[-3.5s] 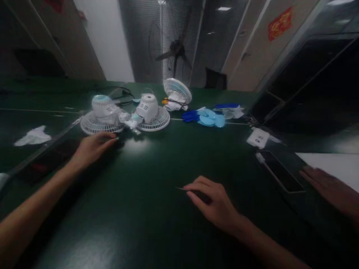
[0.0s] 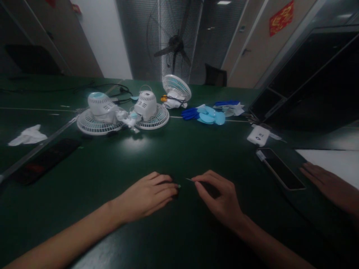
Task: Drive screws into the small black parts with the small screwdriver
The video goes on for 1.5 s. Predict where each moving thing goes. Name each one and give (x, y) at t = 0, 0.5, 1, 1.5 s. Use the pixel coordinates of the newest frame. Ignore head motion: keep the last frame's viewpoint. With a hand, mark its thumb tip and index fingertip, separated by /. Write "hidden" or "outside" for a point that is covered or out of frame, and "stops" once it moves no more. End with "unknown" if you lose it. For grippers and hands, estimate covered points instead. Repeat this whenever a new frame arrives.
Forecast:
small black part with green tip: (174, 189) (121, 148) stops
left hand: (168, 200)/(180, 196) (119, 148)/(120, 142) (111, 143)/(109, 140) (112, 145)/(112, 143)

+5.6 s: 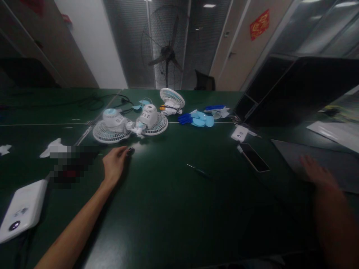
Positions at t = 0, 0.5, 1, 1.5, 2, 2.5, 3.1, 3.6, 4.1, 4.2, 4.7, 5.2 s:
small dark-handled screwdriver: (199, 171) (199, 171) (199, 171) (182, 179) (188, 180) stops
small black part with green tip: (130, 151) (131, 152) (132, 152) (166, 177) (167, 179) (167, 178) (165, 174) (122, 150) (120, 149) (122, 149) (123, 151) (164, 174)
left hand: (128, 151)/(127, 149) (131, 150)/(130, 149) (133, 151)/(131, 149) (170, 181)/(173, 175) (168, 182)/(173, 176) (169, 184)/(174, 175) (163, 176)/(165, 174) (121, 151)/(123, 150) (121, 149)/(119, 148) (123, 149)/(121, 148) (126, 151)/(124, 148) (166, 177)/(169, 174)

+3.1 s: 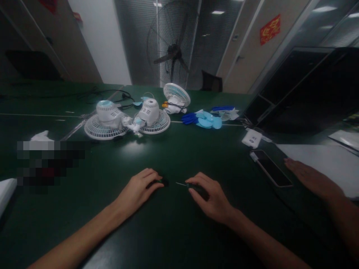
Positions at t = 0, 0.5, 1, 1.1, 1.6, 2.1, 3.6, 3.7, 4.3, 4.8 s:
small black part with green tip: (163, 182) (114, 147) (113, 146) (115, 146) (116, 148) (161, 181) (152, 171) (142, 160) (130, 153) (132, 152)
left hand: (160, 184)/(163, 182) (113, 149)/(116, 147) (113, 147)/(112, 145) (115, 146)/(114, 145) (119, 150)/(118, 146) (163, 185)/(167, 181) (148, 171)/(155, 169) (138, 163)/(143, 159) (124, 155)/(121, 155) (130, 154)/(130, 152)

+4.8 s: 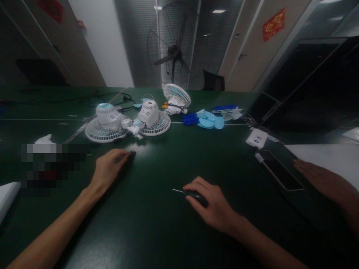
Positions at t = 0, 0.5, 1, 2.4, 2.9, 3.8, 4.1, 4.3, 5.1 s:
small black part with green tip: (131, 155) (132, 154) (150, 171) (168, 199) (125, 155) (125, 155) (125, 155) (125, 155) (128, 157)
left hand: (129, 157)/(129, 154) (124, 161)/(134, 151) (148, 173)/(154, 162) (164, 202)/(172, 199) (123, 157)/(124, 152) (117, 152)/(117, 149) (120, 152)/(120, 147) (124, 154)/(124, 147) (131, 159)/(131, 155)

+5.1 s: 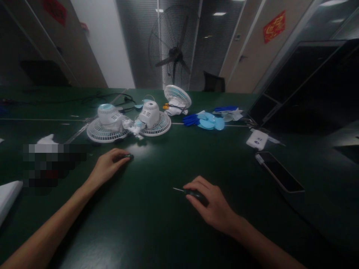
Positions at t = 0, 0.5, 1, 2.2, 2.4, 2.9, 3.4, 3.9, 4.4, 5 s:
small black part with green tip: (128, 157) (164, 193) (164, 195) (129, 158) (118, 153) (117, 154) (118, 153) (118, 153) (142, 166) (163, 192)
left hand: (132, 159)/(132, 155) (168, 199)/(170, 195) (170, 199)/(171, 197) (127, 159)/(132, 157) (117, 156)/(118, 151) (113, 160)/(111, 160) (116, 156)/(116, 151) (118, 154)/(118, 151) (141, 170)/(145, 163) (164, 197)/(171, 186)

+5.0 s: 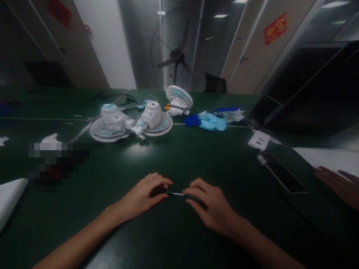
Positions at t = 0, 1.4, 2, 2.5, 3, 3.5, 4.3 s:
small black part with green tip: (165, 191) (164, 196) (128, 155) (124, 154) (124, 154) (124, 155) (164, 194)
left hand: (167, 196)/(173, 185) (169, 202)/(179, 189) (128, 158)/(131, 153) (116, 160)/(116, 157) (121, 155)/(120, 151) (124, 156)/(123, 152) (168, 199)/(170, 195)

